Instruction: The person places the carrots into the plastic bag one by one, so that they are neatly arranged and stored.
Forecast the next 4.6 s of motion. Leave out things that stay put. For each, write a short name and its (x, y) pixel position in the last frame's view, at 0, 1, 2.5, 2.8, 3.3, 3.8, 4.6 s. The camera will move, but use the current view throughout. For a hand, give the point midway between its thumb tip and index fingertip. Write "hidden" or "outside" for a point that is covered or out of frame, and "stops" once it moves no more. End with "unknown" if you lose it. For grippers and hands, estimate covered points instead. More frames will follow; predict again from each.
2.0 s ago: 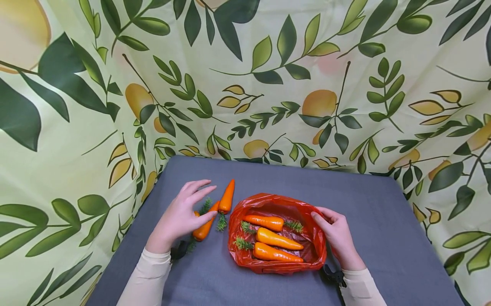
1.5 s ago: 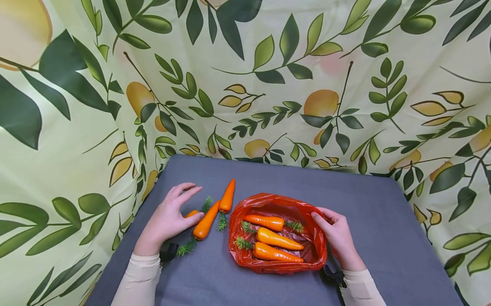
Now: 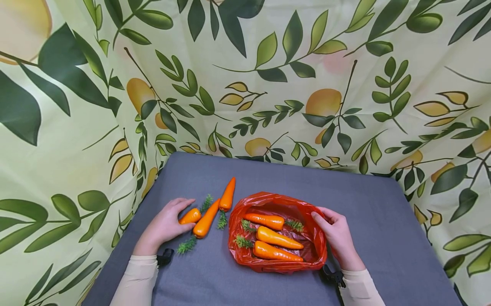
orange carrot with green top: (189, 217) (189, 215) (195, 204) (201, 201) (217, 197) (235, 200) (266, 214)
left hand: (195, 214) (195, 216) (202, 204) (209, 200) (225, 196) (245, 200) (276, 216)

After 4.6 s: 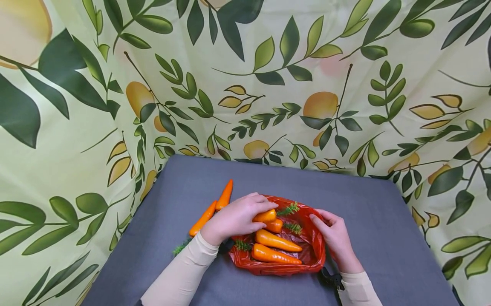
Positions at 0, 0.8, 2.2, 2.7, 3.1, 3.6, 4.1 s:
orange carrot with green top: (265, 216) (279, 227) (278, 231) (278, 233) (278, 232) (279, 231) (273, 228)
left hand: (274, 218) (288, 229) (284, 233) (283, 234) (283, 234) (284, 233) (278, 228)

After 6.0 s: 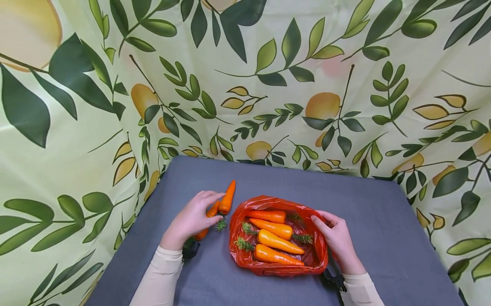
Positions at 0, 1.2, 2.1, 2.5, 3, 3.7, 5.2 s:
orange carrot with green top: (209, 216) (209, 216) (209, 216) (209, 215) (207, 212) (206, 206) (218, 191)
left hand: (224, 208) (216, 214) (215, 220) (213, 220) (210, 217) (209, 211) (222, 194)

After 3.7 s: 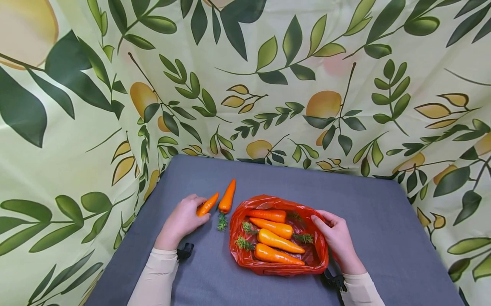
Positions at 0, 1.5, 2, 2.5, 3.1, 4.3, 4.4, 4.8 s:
orange carrot with green top: (206, 206) (218, 191) (230, 191) (244, 194) (266, 203) (286, 217) (286, 218) (288, 221)
left hand: (209, 210) (222, 193) (234, 194) (249, 196) (271, 206) (286, 219) stops

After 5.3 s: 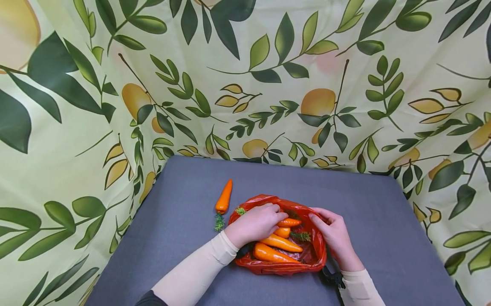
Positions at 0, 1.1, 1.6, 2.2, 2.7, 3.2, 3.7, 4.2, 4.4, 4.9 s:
orange carrot with green top: (287, 223) (288, 221) (288, 220) (284, 220) (275, 218) stops
left hand: (286, 224) (287, 224) (287, 224) (284, 223) (278, 218) (256, 199) (237, 187) (229, 183) (229, 184) (229, 189)

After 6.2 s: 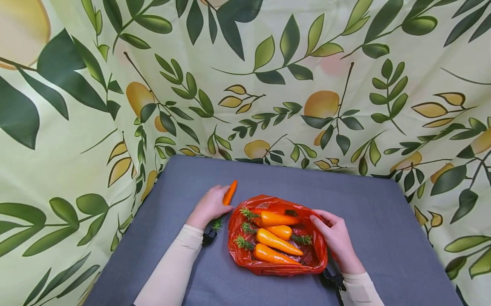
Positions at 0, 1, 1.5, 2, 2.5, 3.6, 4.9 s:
orange carrot with green top: (229, 194) (222, 183) (224, 178) (240, 183) (257, 192) (289, 223) (291, 239)
left hand: (234, 198) (224, 187) (225, 180) (239, 186) (253, 196) (282, 226) (287, 239)

